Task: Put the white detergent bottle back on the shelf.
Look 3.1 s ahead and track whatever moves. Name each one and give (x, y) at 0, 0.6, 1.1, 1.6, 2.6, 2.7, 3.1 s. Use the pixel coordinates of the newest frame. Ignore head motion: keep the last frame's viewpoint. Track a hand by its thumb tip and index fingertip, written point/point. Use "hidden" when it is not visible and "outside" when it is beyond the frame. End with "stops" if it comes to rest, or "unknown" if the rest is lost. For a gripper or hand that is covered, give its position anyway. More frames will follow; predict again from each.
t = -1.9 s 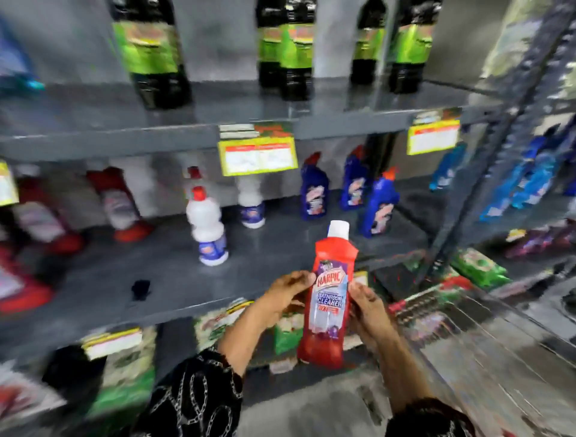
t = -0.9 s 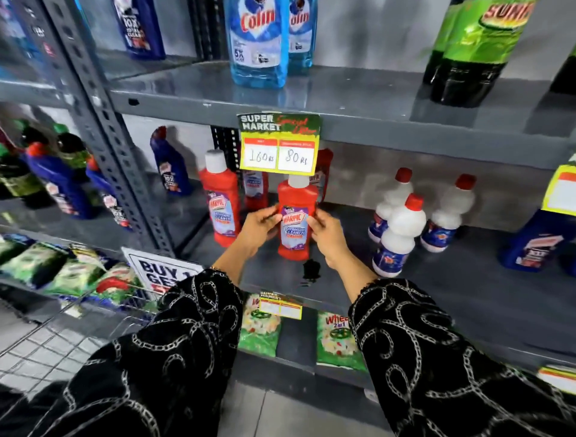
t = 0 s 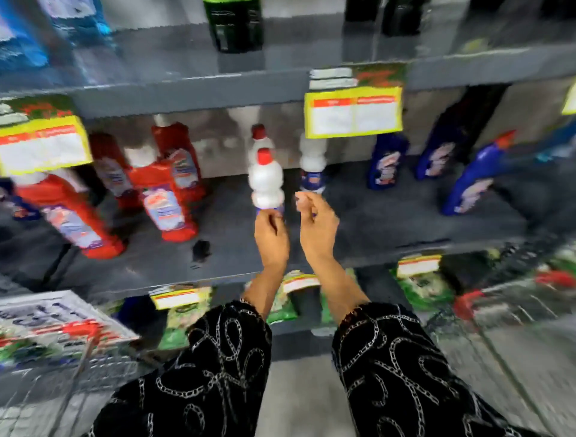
white detergent bottle with red cap: hidden outside outside outside outside outside (417, 200)
left hand: (274, 220)/(278, 219) outside/(568, 320) outside outside (550, 368)/(571, 366) (546, 354)/(538, 343) (388, 250)/(390, 235)
right hand: (304, 199)/(297, 199) outside outside outside outside (549, 282)/(541, 279) (399, 207)/(403, 196)

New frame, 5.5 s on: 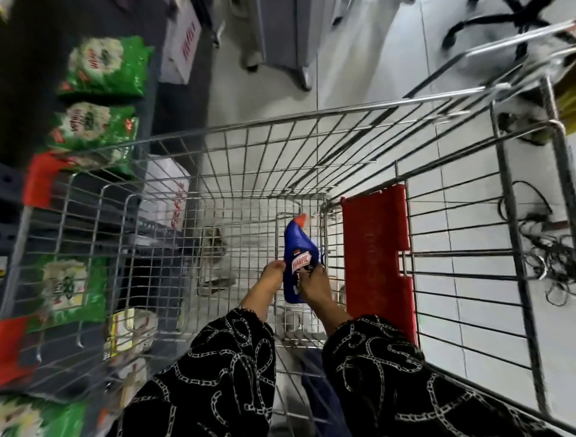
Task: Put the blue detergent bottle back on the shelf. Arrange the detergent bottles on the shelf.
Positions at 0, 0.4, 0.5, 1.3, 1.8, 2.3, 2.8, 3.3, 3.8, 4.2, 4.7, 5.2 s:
blue Harpic detergent bottle: (300, 260) (289, 266) (286, 264) (160, 301) outside outside outside outside stops
left hand: (283, 269)/(292, 271) (275, 268)/(282, 264) (272, 265)/(278, 259) (37, 399)/(55, 388) unknown
right hand: (302, 269)/(307, 269) (305, 261)/(297, 268) (303, 260)/(296, 263) (130, 391)/(154, 332) unknown

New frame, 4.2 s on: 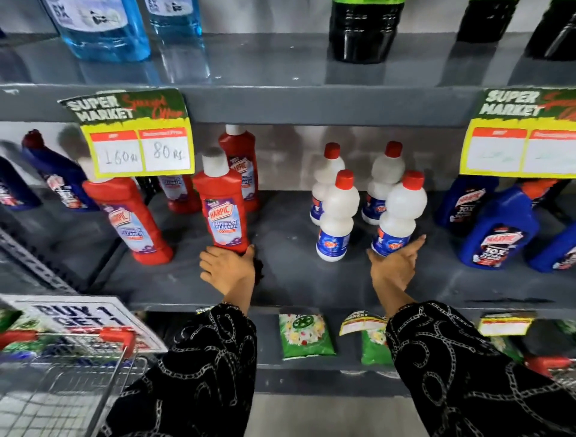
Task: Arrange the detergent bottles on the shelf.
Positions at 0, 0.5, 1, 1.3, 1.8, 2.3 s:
red Harpic detergent bottle: (223, 207) (221, 209) (217, 214) (214, 215) stops
white detergent bottle with red cap: (399, 216) (396, 215) (391, 216) (388, 216) (383, 220) (383, 222)
blue Harpic detergent bottle: (500, 229) (500, 229) (500, 229) (500, 229) (500, 229) (476, 229)
left hand: (255, 248)/(212, 254) (251, 249)/(212, 251) (247, 253)/(207, 256) (246, 254)/(206, 257) (286, 268)/(264, 268) (457, 245)/(456, 250)
right hand: (369, 249)/(424, 239) (363, 251)/(412, 233) (361, 251)/(409, 232) (363, 254)/(416, 238) (361, 264)/(407, 243) (473, 269)/(493, 256)

